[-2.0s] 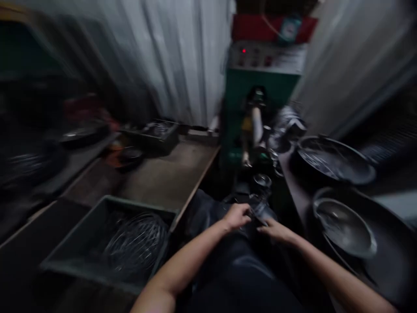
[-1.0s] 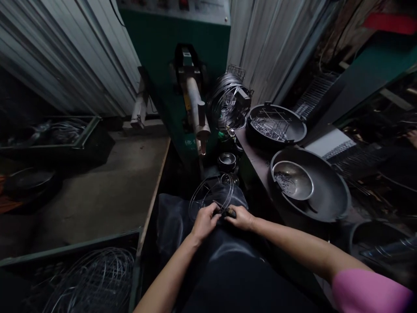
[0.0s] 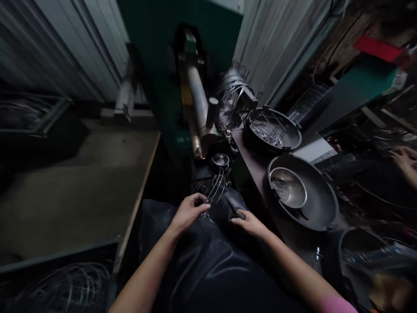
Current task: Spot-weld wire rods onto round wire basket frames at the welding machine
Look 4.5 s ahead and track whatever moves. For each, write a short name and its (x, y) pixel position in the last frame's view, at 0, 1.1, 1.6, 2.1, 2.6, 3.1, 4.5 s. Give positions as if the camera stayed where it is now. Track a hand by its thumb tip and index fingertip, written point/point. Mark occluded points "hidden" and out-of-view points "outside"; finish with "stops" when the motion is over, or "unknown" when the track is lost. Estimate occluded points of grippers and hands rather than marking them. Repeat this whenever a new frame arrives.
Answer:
round wire basket frame: (212, 190) (217, 218) (216, 218) (212, 222) (210, 226) (224, 222) (214, 213)
dark-handled pliers: (236, 212) (223, 171) (219, 182) (212, 186) (212, 188) (294, 190) (295, 200)
left hand: (211, 206)/(208, 204) (219, 223)/(218, 216) (207, 217)/(211, 213) (199, 222)/(206, 217) (201, 224)/(205, 225) (217, 225)/(214, 220) (218, 200)/(213, 203)
right hand: (232, 220)/(233, 220) (222, 181)/(218, 174) (221, 193)/(217, 187) (216, 197)/(214, 191) (217, 198)/(215, 192) (289, 196)/(296, 197) (218, 224)/(221, 234)

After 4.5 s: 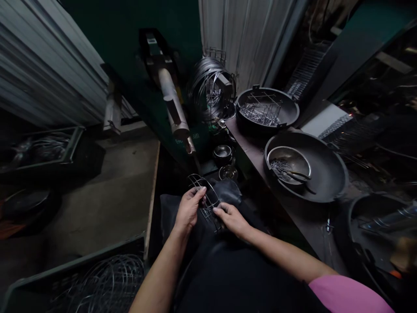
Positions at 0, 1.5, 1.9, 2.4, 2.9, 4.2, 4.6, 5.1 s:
round wire basket frame: (207, 199) (211, 204) (213, 204) (211, 197) (209, 187) (202, 207) (202, 204) (189, 179)
left hand: (207, 187)/(206, 191) (213, 192)/(209, 196) (215, 189)/(210, 193) (215, 205)/(209, 199) (204, 200)/(203, 189) (193, 207)/(193, 203) (195, 203)/(192, 199) (188, 167)/(186, 164)
right hand: (212, 208)/(217, 216) (222, 208)/(224, 217) (222, 209)/(224, 219) (213, 204)/(215, 210) (219, 181)/(206, 173) (210, 196)/(204, 192) (210, 192)/(204, 188) (202, 163)/(199, 160)

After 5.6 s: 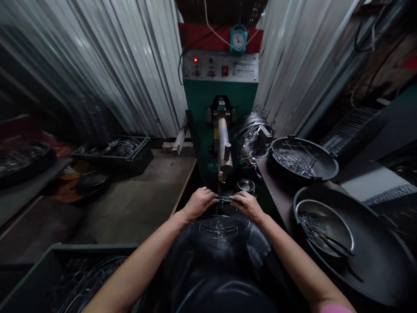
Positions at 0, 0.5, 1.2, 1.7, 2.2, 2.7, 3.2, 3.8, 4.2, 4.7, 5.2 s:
round wire basket frame: (223, 217) (222, 193) (223, 193) (221, 191) (222, 195) stops
left hand: (218, 200)/(217, 199) (219, 187)/(218, 187) (220, 185)/(219, 185) (219, 182)/(219, 182) (200, 196)/(199, 194) (192, 224)/(192, 225) (180, 235)/(177, 229) (180, 235)/(180, 226) (207, 237)/(207, 230) (227, 211)/(228, 211) (228, 201)/(234, 201)
right hand: (231, 203)/(228, 198) (231, 190)/(229, 187) (231, 188)/(231, 184) (230, 185)/(230, 181) (246, 202)/(246, 201) (252, 218)/(251, 218) (259, 235)/(257, 234) (245, 236)/(242, 230) (227, 265)/(226, 254) (231, 258)/(227, 255) (237, 264)/(235, 262)

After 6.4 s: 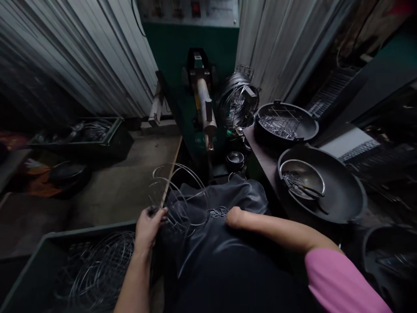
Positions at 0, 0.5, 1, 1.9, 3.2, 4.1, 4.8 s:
round wire basket frame: (179, 198) (189, 210) (199, 169) (202, 166) (195, 149) (195, 148) (195, 144)
left hand: (167, 206)/(161, 206) (180, 213)/(171, 209) (190, 181)/(188, 179) (189, 178)/(178, 170) (177, 151)/(171, 155) (178, 148)/(172, 153) (179, 144)/(172, 151)
right hand: (231, 220)/(231, 224) (249, 199)/(247, 200) (254, 197)/(252, 198) (257, 188)/(255, 189) (223, 152)/(221, 153) (216, 160)/(214, 161) (216, 153)/(214, 154)

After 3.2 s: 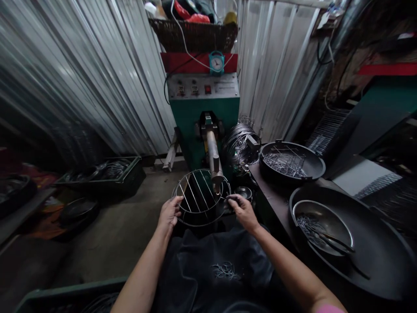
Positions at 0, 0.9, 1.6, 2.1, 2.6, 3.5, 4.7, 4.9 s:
left hand: (184, 197)/(178, 200) (185, 194)/(179, 198) (186, 189)/(179, 195) (187, 191)/(183, 196) (184, 191)/(182, 199) (188, 198)/(183, 200) (192, 196)/(185, 198) (192, 196)/(186, 198)
right hand: (229, 200)/(227, 200) (221, 206)/(219, 207) (221, 199)/(220, 199) (236, 197)/(232, 196) (260, 243)/(258, 240) (265, 240)/(266, 238) (221, 204)/(220, 205) (221, 204)/(220, 205)

